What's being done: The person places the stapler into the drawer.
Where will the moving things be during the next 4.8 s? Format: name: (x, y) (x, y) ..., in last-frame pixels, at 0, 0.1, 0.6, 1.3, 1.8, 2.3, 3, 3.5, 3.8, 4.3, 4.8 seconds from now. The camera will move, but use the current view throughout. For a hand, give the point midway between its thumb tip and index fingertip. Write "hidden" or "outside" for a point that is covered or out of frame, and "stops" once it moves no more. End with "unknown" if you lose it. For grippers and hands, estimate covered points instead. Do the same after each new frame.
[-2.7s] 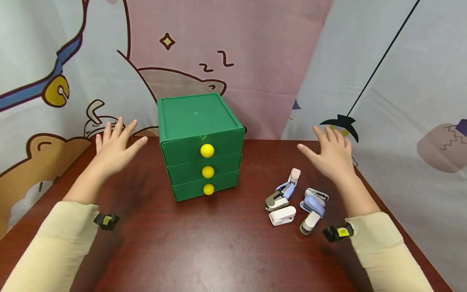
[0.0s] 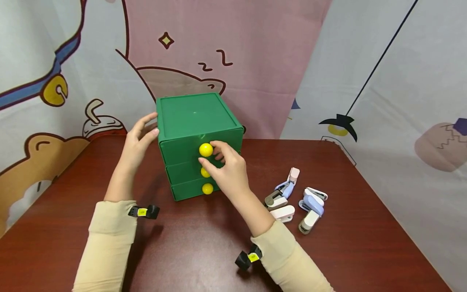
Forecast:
green drawer with yellow knob: (202, 147) (202, 147) (204, 152) (209, 169) (214, 181) (217, 189) stops
right hand: (209, 153) (209, 152) (212, 158) (217, 177) (223, 188) (225, 198) (256, 196) (288, 169) (296, 164) (300, 169) (298, 173)

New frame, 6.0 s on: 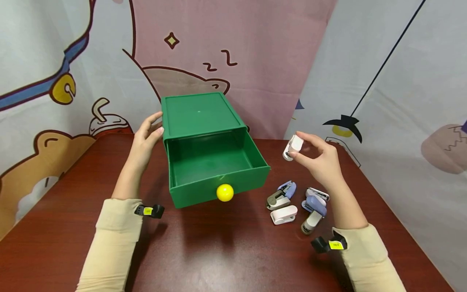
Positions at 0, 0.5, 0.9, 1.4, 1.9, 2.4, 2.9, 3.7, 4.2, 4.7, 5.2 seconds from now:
pale pink mini stapler: (293, 148) (275, 136) (241, 143) (232, 154) (237, 160) stops
right hand: (300, 144) (281, 133) (246, 140) (235, 156) (240, 152) (273, 147) (289, 165) (293, 185) (291, 189) (290, 190) (291, 184)

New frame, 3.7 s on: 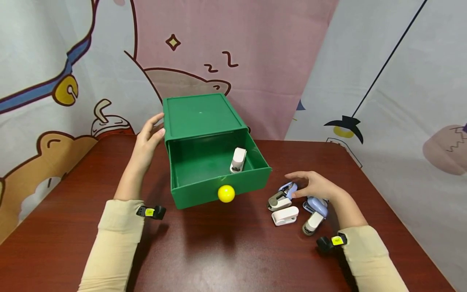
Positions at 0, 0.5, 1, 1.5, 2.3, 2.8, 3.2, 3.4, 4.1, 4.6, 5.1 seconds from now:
light blue mini stapler: (290, 190) (289, 190) (289, 190) (290, 184) (287, 162) (276, 140) (250, 141) (235, 145) (221, 158) (220, 164) (221, 164)
right hand: (294, 186) (291, 190) (291, 191) (292, 185) (289, 164) (277, 141) (252, 142) (237, 148) (223, 163) (223, 162) (238, 149)

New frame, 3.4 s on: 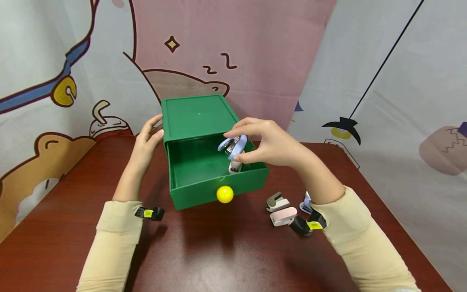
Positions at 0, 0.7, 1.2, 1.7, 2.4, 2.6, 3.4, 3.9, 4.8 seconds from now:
light blue mini stapler: (233, 146) (220, 159) (219, 165) stops
right hand: (236, 149) (221, 164) (222, 163) (237, 149) (277, 158) (282, 166) (285, 193) (283, 200) (283, 195)

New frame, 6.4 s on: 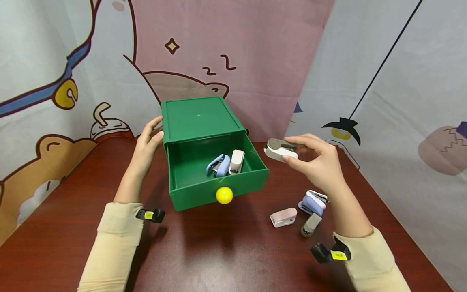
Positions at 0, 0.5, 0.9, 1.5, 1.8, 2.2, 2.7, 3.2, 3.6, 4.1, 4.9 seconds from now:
green drawer with yellow knob: (220, 190) (220, 190) (220, 190) (220, 190) (220, 190) (220, 190) (220, 190) (220, 190) (220, 190) (219, 190) (208, 155)
gray and white mini stapler: (281, 151) (247, 147) (221, 150) (199, 167) (196, 167) (194, 173) (195, 174) (195, 174) (195, 174) (195, 174) hidden
right hand: (290, 150) (256, 145) (229, 148) (206, 165) (201, 165) (198, 172) (200, 166) (211, 155) (227, 176) (227, 205) (216, 161)

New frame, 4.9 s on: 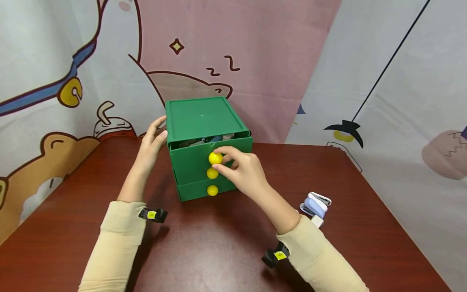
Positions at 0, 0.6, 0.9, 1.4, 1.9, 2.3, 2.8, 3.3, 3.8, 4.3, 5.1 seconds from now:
green drawer with yellow knob: (208, 173) (208, 173) (208, 173) (209, 170) (213, 185) (217, 200) (223, 214) stops
right hand: (219, 161) (219, 155) (223, 166) (217, 175) (221, 193) (226, 209) (233, 225) (261, 222) (284, 212) (288, 217) (288, 209)

